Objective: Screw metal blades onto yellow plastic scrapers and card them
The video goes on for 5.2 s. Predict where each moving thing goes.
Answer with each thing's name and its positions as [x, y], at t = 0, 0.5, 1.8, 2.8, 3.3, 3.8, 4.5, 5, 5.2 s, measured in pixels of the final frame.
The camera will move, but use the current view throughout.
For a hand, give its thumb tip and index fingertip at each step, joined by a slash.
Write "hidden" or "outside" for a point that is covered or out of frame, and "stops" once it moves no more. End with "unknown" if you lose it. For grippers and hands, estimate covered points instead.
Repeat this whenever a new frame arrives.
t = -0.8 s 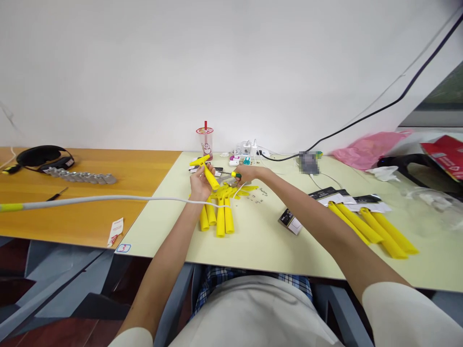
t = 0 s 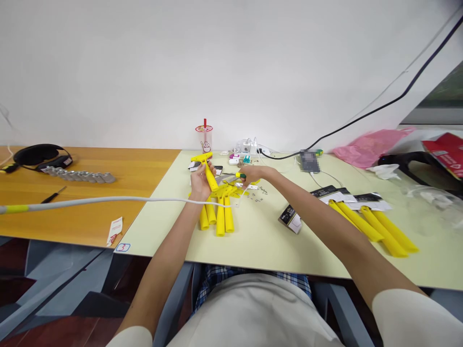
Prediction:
yellow plastic scraper: [209, 173] [219, 172] [256, 191] [250, 195] [250, 196] [256, 194] [258, 203] stops
green and yellow screwdriver: [238, 175] [268, 131] [295, 175] [277, 196] [278, 197] [296, 176] [288, 180] stops
metal scraper blade: [230, 179] [254, 143] [278, 194] hidden hidden [284, 175] [279, 180] [275, 183] [274, 183]
yellow plastic clamp plate: hidden [248, 146] hidden [271, 196] [266, 194] [280, 173] [271, 180] [271, 184] [271, 184]
left hand: [206, 164]/[206, 159] [221, 164]/[218, 159] [282, 196]/[268, 188] [276, 196]/[266, 190] [276, 186]/[267, 190] [278, 185]/[265, 188] [283, 194]/[278, 190] [279, 183]/[275, 190] [277, 181]/[274, 189]
right hand: [244, 190]/[246, 180] [249, 141]/[264, 144] [275, 189]/[290, 187] [283, 191]/[268, 191] [284, 191]/[268, 192] [280, 179]/[283, 182] [275, 184]/[275, 182] stops

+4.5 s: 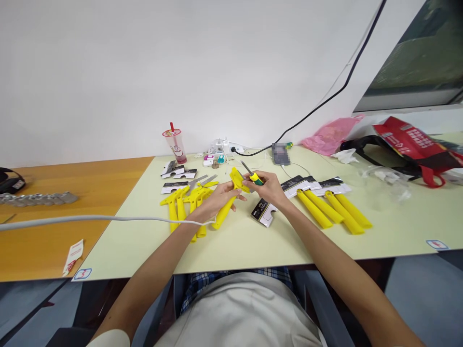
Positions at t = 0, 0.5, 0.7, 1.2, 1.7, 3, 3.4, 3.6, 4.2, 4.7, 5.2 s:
yellow plastic scraper: [228, 203] [228, 204] [227, 204] [227, 204] [226, 204] [228, 204] [228, 203] [228, 202] [237, 169] [225, 170] [235, 178]
green and yellow screwdriver: [254, 176] [253, 178] [253, 177] [253, 178] [254, 176] [255, 177] [255, 177] [256, 177] [259, 152] [242, 153] [262, 160]
metal scraper blade: [245, 178] [242, 181] [242, 181] [242, 183] [243, 182] [245, 182] [245, 182] [245, 180] [247, 156] hidden hidden
yellow plastic clamp plate: [238, 178] [239, 183] [239, 183] [239, 184] [241, 185] [243, 185] [242, 185] [243, 184] [248, 163] [232, 163] [251, 165]
left hand: [249, 191]/[247, 187] [245, 181]/[244, 188] [243, 179]/[243, 188] [245, 182]/[243, 189] [248, 186]/[246, 188] [246, 186]/[247, 186] [247, 187]/[248, 187] [247, 186]/[249, 185] [238, 182]/[251, 161] [216, 181]/[234, 169] [223, 178]/[227, 173]
right hand: [241, 182]/[244, 180] [240, 183]/[243, 182] [241, 184]/[244, 182] [241, 185]/[244, 182] [240, 181]/[245, 182] [241, 180]/[246, 183] [241, 181]/[243, 183] [242, 181]/[241, 184] [242, 157]/[246, 159] [227, 156]/[235, 165] [249, 163]/[253, 171]

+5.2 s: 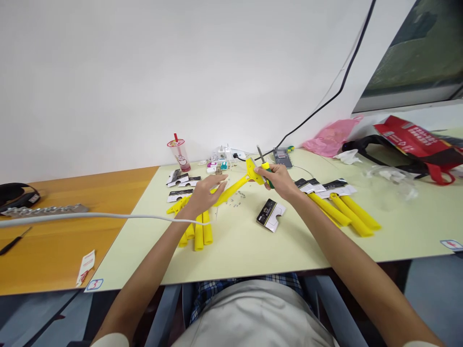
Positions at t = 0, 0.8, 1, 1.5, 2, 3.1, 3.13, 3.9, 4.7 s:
yellow plastic scraper: [239, 184] [254, 219] [253, 219] [251, 223] stops
green and yellow screwdriver: [265, 166] [261, 188] [261, 188] [257, 193] stops
yellow plastic clamp plate: [254, 172] [257, 199] [257, 198] [254, 203] stops
left hand: [227, 185]/[231, 180] [234, 209]/[236, 205] [234, 206]/[235, 204] [236, 203]/[235, 204] [238, 204]/[239, 198] [235, 199]/[235, 198] [236, 199]/[235, 198] [248, 200]/[246, 201] [211, 214]/[212, 211]
right hand: [252, 169]/[256, 177] [255, 199]/[255, 197] [255, 198]/[254, 197] [250, 202]/[251, 202] stops

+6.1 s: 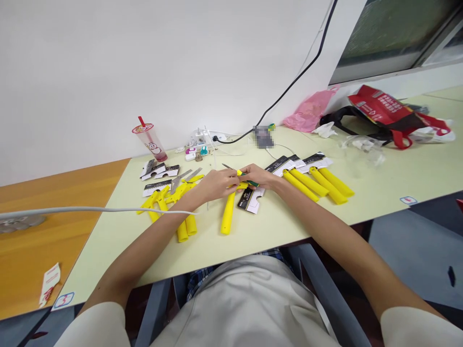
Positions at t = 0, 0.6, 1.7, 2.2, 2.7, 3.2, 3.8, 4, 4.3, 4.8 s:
yellow plastic scraper: [229, 205] [227, 196] [224, 157] [179, 171] [179, 172] [178, 179] [182, 180] [182, 181] [186, 182] [195, 191]
green and yellow screwdriver: [239, 173] [244, 164] [260, 149] [249, 159] [239, 161] [240, 162] [239, 168] [238, 170] [237, 170] [244, 160]
metal scraper blade: hidden hidden [237, 140] [185, 146] [183, 147] [182, 151] [187, 151] [188, 152] [194, 156] hidden
yellow plastic clamp plate: [241, 185] [242, 176] [235, 145] [184, 152] [183, 152] [181, 156] [187, 157] [188, 157] [194, 161] [208, 171]
left hand: [239, 187]/[238, 186] [240, 190]/[242, 181] [222, 167]/[235, 145] [181, 175]/[176, 153] [183, 178]/[173, 149] [184, 174]/[172, 152] [188, 177]/[180, 154] [189, 177]/[182, 154] [194, 179]/[189, 159] [203, 183]/[203, 168]
right hand: [234, 183]/[236, 183] [235, 173]/[238, 173] [249, 146]/[248, 151] [237, 157]/[241, 161] [236, 166]/[238, 159] [240, 157]/[251, 150] [236, 160]/[243, 157] [236, 161]/[241, 157] [236, 161]/[240, 157] [250, 146]/[254, 147]

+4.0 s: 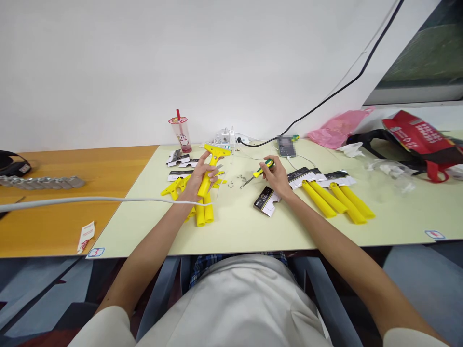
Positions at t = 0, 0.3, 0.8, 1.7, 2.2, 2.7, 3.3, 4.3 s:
yellow plastic scraper: [208, 172] [212, 173] [217, 183] [225, 190] stops
green and yellow screwdriver: [259, 172] [259, 171] [268, 162] stops
yellow plastic clamp plate: [218, 151] [222, 155] [232, 167] [248, 178] stops
left hand: [216, 169]/[211, 147] [220, 171]/[216, 153] [227, 177]/[228, 163] [234, 187]/[239, 171] stops
right hand: [259, 162]/[263, 160] [260, 162]/[263, 160] [277, 150]/[279, 152] [273, 151]/[275, 155] [272, 152]/[275, 155] stops

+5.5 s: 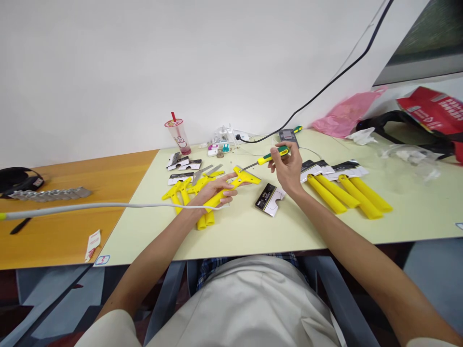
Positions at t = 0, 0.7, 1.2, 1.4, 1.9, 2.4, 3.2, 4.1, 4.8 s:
yellow plastic scraper: [224, 192] [223, 192] [224, 193] [223, 192] [217, 189] [217, 190] [217, 188] [214, 188] [212, 185]
green and yellow screwdriver: [265, 159] [265, 159] [265, 160] [264, 159] [250, 151] [252, 158] [250, 161] [247, 160] [242, 159]
yellow plastic clamp plate: [247, 175] [247, 176] [247, 176] [245, 175] [232, 168] [234, 170] [230, 169] [225, 167] [219, 164]
left hand: [233, 188]/[240, 171] [233, 187]/[240, 172] [235, 188]/[241, 174] [237, 188]/[240, 173] [231, 184]/[228, 168] [230, 187]/[228, 171] [228, 186]/[225, 170] [228, 186]/[222, 169] [223, 179]/[216, 166]
right hand: [272, 148]/[277, 147] [272, 147]/[279, 147] [271, 151]/[277, 147] [267, 153]/[274, 146] [251, 147]/[257, 138] [254, 154]/[263, 146] [248, 161]/[264, 153] [248, 159]/[260, 153] [249, 162]/[252, 152]

